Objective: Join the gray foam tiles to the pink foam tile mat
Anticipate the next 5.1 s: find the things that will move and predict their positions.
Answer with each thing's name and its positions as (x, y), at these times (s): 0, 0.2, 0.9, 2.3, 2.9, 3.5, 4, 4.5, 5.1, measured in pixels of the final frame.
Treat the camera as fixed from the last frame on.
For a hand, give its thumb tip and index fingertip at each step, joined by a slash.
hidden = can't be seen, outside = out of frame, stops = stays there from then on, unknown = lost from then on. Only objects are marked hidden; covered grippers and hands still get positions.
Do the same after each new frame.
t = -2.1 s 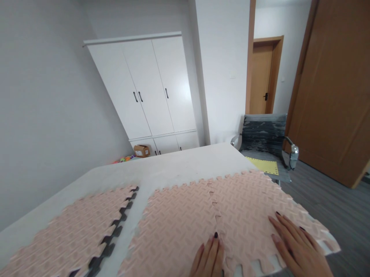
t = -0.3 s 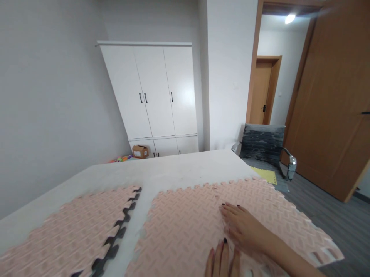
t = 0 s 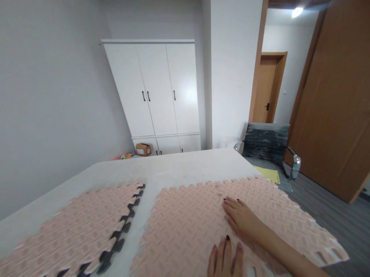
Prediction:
pink foam tile: (81, 227) (81, 227) (81, 227) (81, 227) (78, 232) (209, 170) (234, 165) (232, 167) (232, 166)
left hand: (241, 259)/(240, 245) (237, 257)/(239, 246) (237, 256)/(240, 246) outside/(232, 260) (100, 254)/(94, 266) (184, 190)/(186, 188) (218, 177)/(216, 176) (219, 183)/(216, 179) (232, 189)/(232, 181)
right hand: (228, 216)/(222, 206) (227, 216)/(221, 208) (217, 203)/(215, 197) (222, 189)/(219, 187) (222, 191)/(219, 188) (239, 157)/(233, 161) (258, 166)/(256, 163) (256, 172)/(253, 168) (257, 173)/(253, 170)

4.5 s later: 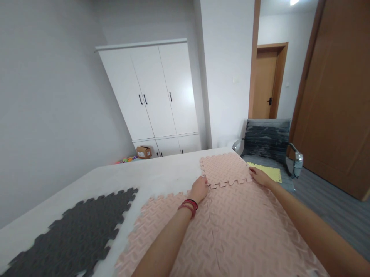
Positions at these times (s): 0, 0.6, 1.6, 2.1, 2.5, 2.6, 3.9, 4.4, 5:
gray foam tile: (78, 231) (78, 231) (78, 231) (78, 231) (78, 231) (78, 231) hidden hidden (98, 189)
left hand: (210, 186)/(207, 182) (222, 192)/(223, 184) (232, 194)/(230, 184) (232, 194)/(230, 184) (232, 196)/(229, 187) (232, 196)/(229, 188) unknown
right hand: (252, 172)/(249, 168) (252, 173)/(249, 170) (247, 176)/(246, 172) (252, 177)/(251, 179) (247, 185)/(241, 183) (245, 188)/(241, 187) (225, 193)/(225, 194) (227, 190)/(223, 189) (229, 179)/(225, 180)

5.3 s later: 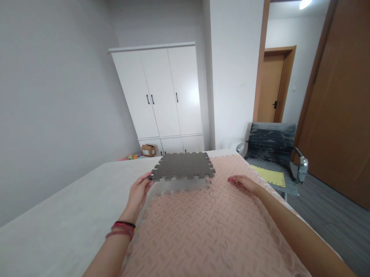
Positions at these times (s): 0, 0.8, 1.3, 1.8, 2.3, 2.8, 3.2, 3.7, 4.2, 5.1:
gray foam tile: (183, 165) (190, 174) (181, 177) (185, 175) stops
left hand: (151, 176)/(152, 173) (168, 173)/(167, 174) (160, 180)/(158, 180) (164, 179)/(162, 178) (163, 179)/(161, 178) (164, 179)/(161, 178) (164, 181)/(160, 177) (163, 200)/(168, 193) (172, 200)/(177, 196) (192, 200)/(191, 195)
right hand: (234, 179)/(229, 180) (232, 182)/(228, 181) (232, 181)/(228, 181) (232, 180)/(228, 180) (233, 180)/(228, 180) (232, 180)/(229, 181) (233, 180)/(229, 180) (232, 179)/(228, 180) (230, 180)/(228, 182) (210, 194)/(206, 194)

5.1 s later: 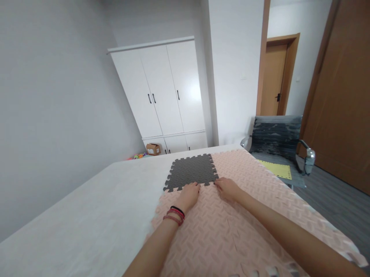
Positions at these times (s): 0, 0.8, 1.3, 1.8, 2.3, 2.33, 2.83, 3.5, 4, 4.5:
left hand: (202, 194)/(200, 189) (211, 198)/(208, 183) (211, 197)/(208, 183) (211, 198)/(207, 182) (211, 197)/(207, 182) (211, 197)/(207, 182) (211, 197)/(207, 181) (211, 195)/(206, 180) (204, 193)/(202, 183) (177, 186)/(173, 181)
right hand: (219, 188)/(215, 188) (216, 177)/(214, 174) (208, 176)/(211, 172) (209, 172)/(209, 167) (206, 167)/(209, 161) (206, 167)/(209, 162) (202, 162)/(207, 158) (204, 160)/(208, 155) (250, 169)/(248, 164) (267, 178)/(266, 173)

